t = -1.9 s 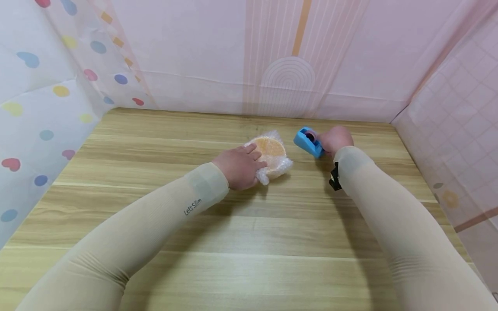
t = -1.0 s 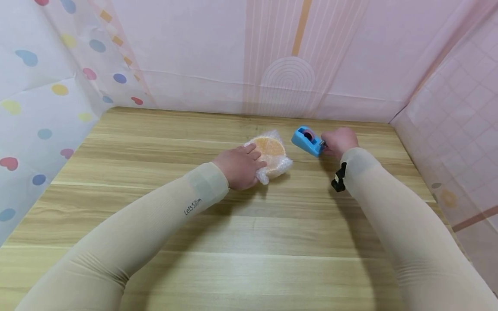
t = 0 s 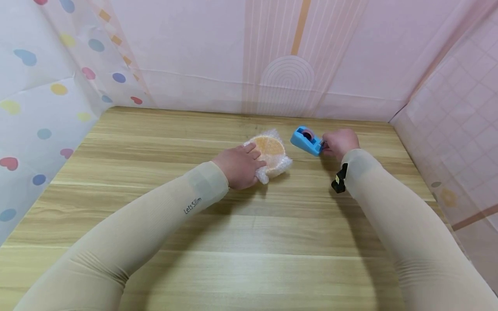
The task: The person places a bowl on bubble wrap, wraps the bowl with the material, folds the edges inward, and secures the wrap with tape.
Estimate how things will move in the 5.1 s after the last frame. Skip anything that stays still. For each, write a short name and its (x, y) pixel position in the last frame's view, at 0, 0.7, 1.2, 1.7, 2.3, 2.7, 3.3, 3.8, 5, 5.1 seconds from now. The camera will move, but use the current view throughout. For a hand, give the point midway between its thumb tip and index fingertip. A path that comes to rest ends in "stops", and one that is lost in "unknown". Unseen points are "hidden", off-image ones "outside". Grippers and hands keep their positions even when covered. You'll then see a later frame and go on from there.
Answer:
right hand: (312, 142) (317, 140) (319, 144) (322, 152) (317, 144) (314, 148) stops

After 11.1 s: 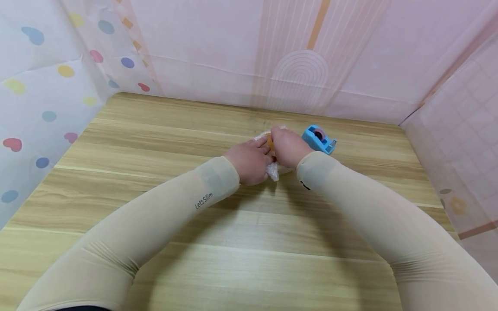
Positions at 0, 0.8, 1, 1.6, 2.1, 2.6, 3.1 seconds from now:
right hand: (260, 150) (258, 150) (259, 151) (265, 158) (269, 161) (270, 165) (277, 157)

